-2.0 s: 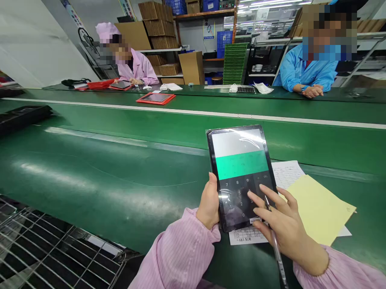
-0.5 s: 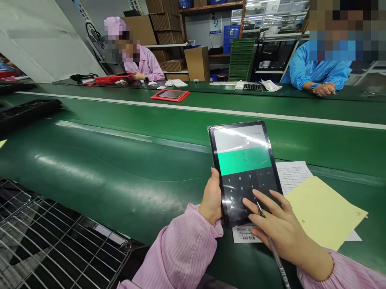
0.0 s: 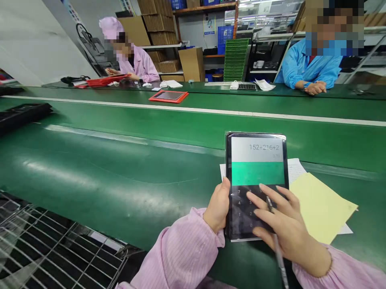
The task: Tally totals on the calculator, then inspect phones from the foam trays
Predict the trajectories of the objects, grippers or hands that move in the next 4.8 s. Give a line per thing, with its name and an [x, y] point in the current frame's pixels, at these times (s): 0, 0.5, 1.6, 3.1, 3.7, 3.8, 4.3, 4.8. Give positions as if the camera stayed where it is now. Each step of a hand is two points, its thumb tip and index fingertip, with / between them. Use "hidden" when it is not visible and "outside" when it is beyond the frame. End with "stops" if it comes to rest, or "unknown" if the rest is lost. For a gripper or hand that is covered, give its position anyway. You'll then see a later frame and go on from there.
black tablet with calculator app: [257, 185] [242, 173] [232, 170] [240, 174] [245, 176] [244, 176] [232, 166] [231, 167]
black and clear pen: [277, 244] [289, 244] [299, 239] [284, 242] [281, 236] [284, 239] [299, 248] [319, 246]
left hand: [227, 173]/[247, 181] [207, 164]/[237, 171] [200, 162]/[228, 166] [210, 165]/[236, 171] [215, 166]/[239, 175] [214, 166]/[238, 175] [197, 163]/[225, 164] [196, 165]/[224, 165]
right hand: [256, 219]/[255, 216] [267, 224]/[262, 221] [277, 223]/[274, 215] [262, 217]/[261, 218] [261, 210]/[260, 211] [263, 211]/[262, 213] [274, 220]/[271, 219] [301, 213]/[291, 207]

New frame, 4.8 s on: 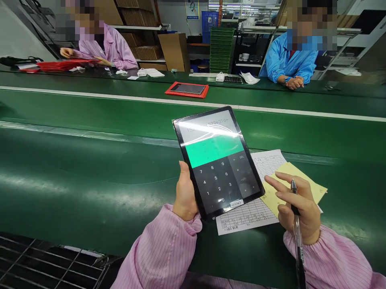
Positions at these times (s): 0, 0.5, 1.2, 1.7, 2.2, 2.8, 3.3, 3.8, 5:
black tablet with calculator app: [217, 161] [224, 166] [238, 175] [219, 160] [212, 160] [212, 159] [229, 171] [230, 172] [213, 164]
black and clear pen: [298, 233] [260, 240] [282, 233] [320, 232] [321, 224] [326, 229] [321, 212] [330, 217] [292, 233]
yellow paper sheet: [292, 193] [292, 193] [292, 193] [292, 193] [292, 193] [292, 193] [292, 193] [292, 193] [284, 203]
left hand: [180, 161]/[210, 160] [191, 160]/[221, 164] [206, 165]/[230, 176] [179, 161]/[211, 160] [175, 159]/[207, 155] [178, 155]/[207, 156] [189, 163]/[219, 169] [192, 166]/[221, 171] [188, 152]/[207, 161]
right hand: [283, 203]/[273, 198] [239, 217]/[237, 218] [263, 215]/[259, 217] [299, 192]/[294, 181] [297, 183]/[296, 176] [299, 183]/[298, 177] [300, 185]/[295, 179] [305, 185]/[301, 180] [276, 213]/[277, 200]

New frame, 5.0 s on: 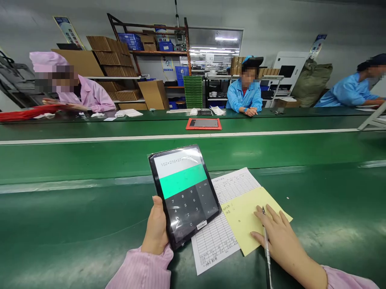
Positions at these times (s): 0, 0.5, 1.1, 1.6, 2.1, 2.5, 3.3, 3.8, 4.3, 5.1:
black tablet with calculator app: [184, 194] [188, 194] [189, 196] [193, 197] [187, 194] [183, 193] [183, 193] [183, 193] stops
black and clear pen: [267, 249] [262, 231] [279, 223] [267, 202] [265, 198] [257, 196] [254, 203] [255, 203] [255, 203] [262, 197]
yellow paper sheet: [256, 218] [253, 220] [248, 230] [250, 235] [254, 242] [251, 242] [252, 243] [252, 243] [253, 243] [245, 235]
left hand: [158, 188]/[178, 193] [159, 190]/[180, 193] [158, 191]/[181, 192] [167, 195]/[182, 198] unknown
right hand: [251, 231]/[250, 216] [250, 237]/[247, 217] [251, 213]/[238, 212] [236, 195]/[240, 203] [233, 193]/[240, 199] [230, 194]/[237, 202] [227, 198]/[235, 209] [229, 198]/[237, 208] [229, 198]/[238, 207] [233, 191]/[243, 201]

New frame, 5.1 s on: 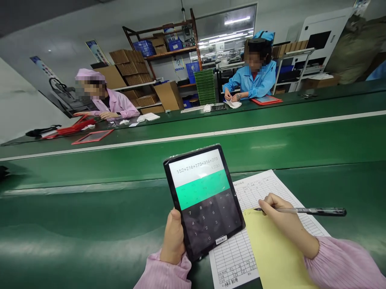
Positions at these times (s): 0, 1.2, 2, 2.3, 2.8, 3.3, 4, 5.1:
black tablet with calculator app: [203, 201] [202, 200] [188, 196] [182, 195] [180, 194] [180, 194] [179, 192] [178, 192]
black and clear pen: [300, 210] [304, 213] [292, 209] [291, 210] [291, 211] [291, 212] [317, 212] [319, 214]
yellow paper sheet: [277, 254] [282, 255] [285, 260] [285, 261] [284, 260] [284, 260] [282, 258] [319, 247]
left hand: [177, 210]/[194, 205] [172, 208]/[192, 201] [148, 205]/[179, 191] [139, 212]/[168, 190] [136, 210]/[165, 191] [135, 215]/[165, 192] [134, 212]/[165, 190] [136, 210]/[170, 192]
right hand: [259, 200]/[272, 212] [260, 196]/[266, 204] [255, 204]/[268, 213] [254, 204]/[267, 214] [255, 204]/[267, 214] [255, 204]/[268, 214] [266, 193]/[273, 198] [302, 198]/[304, 195]

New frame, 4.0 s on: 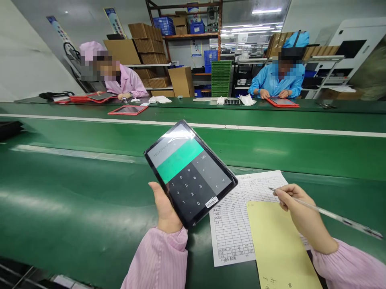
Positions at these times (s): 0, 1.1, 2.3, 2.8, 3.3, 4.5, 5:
black tablet with calculator app: [190, 173] [191, 172] [228, 195] [226, 195] [226, 196] [210, 181] [230, 197]
black and clear pen: [324, 212] [321, 216] [278, 249] [258, 264] [241, 265] [280, 266] [247, 270]
yellow paper sheet: [282, 246] [314, 245] [318, 235] stops
left hand: [148, 182]/[177, 169] [151, 180]/[183, 170] [192, 190]/[217, 193] [193, 190]/[219, 193] [196, 190]/[220, 194] [176, 182]/[207, 180] [202, 190]/[221, 196]
right hand: [276, 188]/[281, 194] [307, 200]/[309, 198] [260, 210]/[256, 217] [246, 239]/[242, 249] [232, 250]/[228, 257] [258, 228]/[256, 234] [228, 253]/[230, 254]

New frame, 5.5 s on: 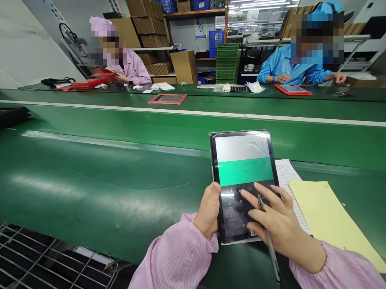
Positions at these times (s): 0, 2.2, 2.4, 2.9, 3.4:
black tablet with calculator app: [245, 185] [242, 184] [239, 180] [227, 170] [235, 178]
black and clear pen: [269, 238] [272, 237] [300, 246] [295, 251] [263, 258]
left hand: [217, 180]/[231, 192] [214, 178]/[230, 188] [209, 175]/[230, 179] [194, 169]/[222, 169] [210, 175]/[229, 179]
right hand: [249, 215]/[250, 217] [255, 208]/[256, 211] [277, 216]/[275, 225] [272, 223]/[269, 225] [240, 240]/[241, 238]

